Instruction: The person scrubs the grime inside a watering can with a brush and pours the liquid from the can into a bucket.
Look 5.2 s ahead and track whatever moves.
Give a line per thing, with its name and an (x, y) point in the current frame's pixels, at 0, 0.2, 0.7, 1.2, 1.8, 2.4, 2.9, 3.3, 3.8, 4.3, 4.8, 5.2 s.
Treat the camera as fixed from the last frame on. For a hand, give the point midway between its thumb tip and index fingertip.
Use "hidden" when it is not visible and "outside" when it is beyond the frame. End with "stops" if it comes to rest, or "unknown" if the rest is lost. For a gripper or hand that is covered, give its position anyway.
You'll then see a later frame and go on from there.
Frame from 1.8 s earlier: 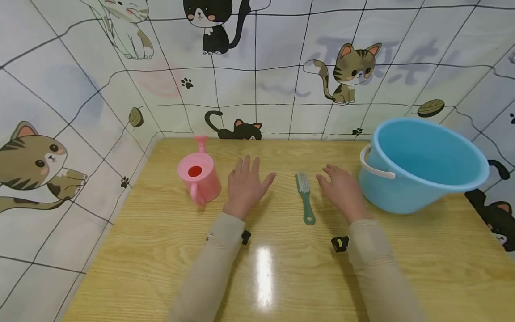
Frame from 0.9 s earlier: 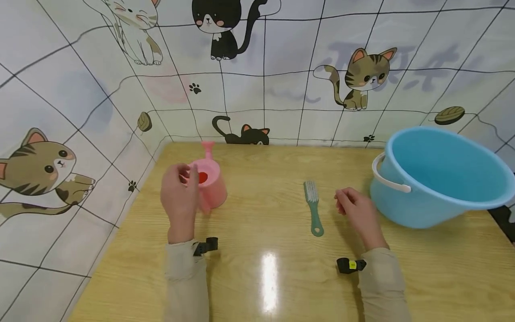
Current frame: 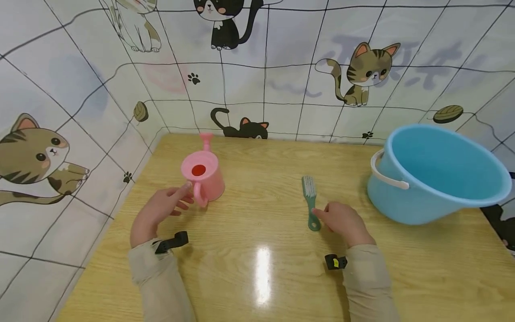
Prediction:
pink watering can: (204, 175) (204, 175) (204, 175) (204, 176) (204, 174) (209, 175) (211, 171) (225, 168) (235, 172) (237, 172) stops
green brush with white bristles: (311, 203) (311, 203) (311, 203) (311, 202) (311, 199) (311, 195) (317, 186) (318, 185) (316, 186) (319, 188) (320, 186) (323, 179)
left hand: (194, 193) (199, 197) (206, 199) (208, 199) (208, 196) (214, 195) (214, 188) (226, 183) (237, 190) (243, 192) (246, 193) (247, 196)
right hand: (321, 217) (322, 221) (318, 225) (318, 228) (319, 226) (323, 217) (332, 200) (335, 200) (337, 198) (343, 201) stops

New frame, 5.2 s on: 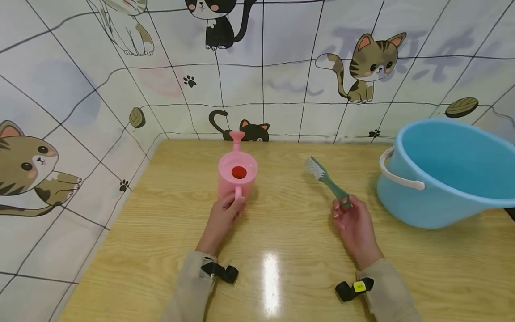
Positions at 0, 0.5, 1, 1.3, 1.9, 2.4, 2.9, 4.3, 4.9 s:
pink watering can: (237, 174) (246, 176) (246, 176) (246, 175) (243, 176) (244, 177) (244, 178) (245, 180) (247, 182)
green brush with white bristles: (327, 181) (339, 175) (322, 169) (306, 169) (287, 178) (289, 181) (292, 182) (286, 176) (286, 178)
left hand: (247, 201) (269, 203) (265, 203) (264, 203) (266, 202) (268, 205) (268, 208) (269, 213) (270, 216)
right hand: (351, 200) (356, 192) (350, 188) (340, 187) (325, 188) (325, 192) (324, 181) (321, 169) (316, 170)

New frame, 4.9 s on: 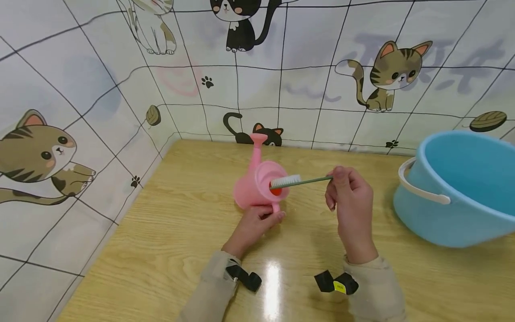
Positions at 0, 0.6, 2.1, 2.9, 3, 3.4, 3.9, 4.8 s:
green brush with white bristles: (303, 182) (304, 181) (299, 185) (296, 187) (297, 187) (299, 187) (293, 186) (291, 188)
right hand: (335, 175) (333, 174) (319, 179) (314, 183) (312, 184) (316, 181) (307, 185) (305, 187)

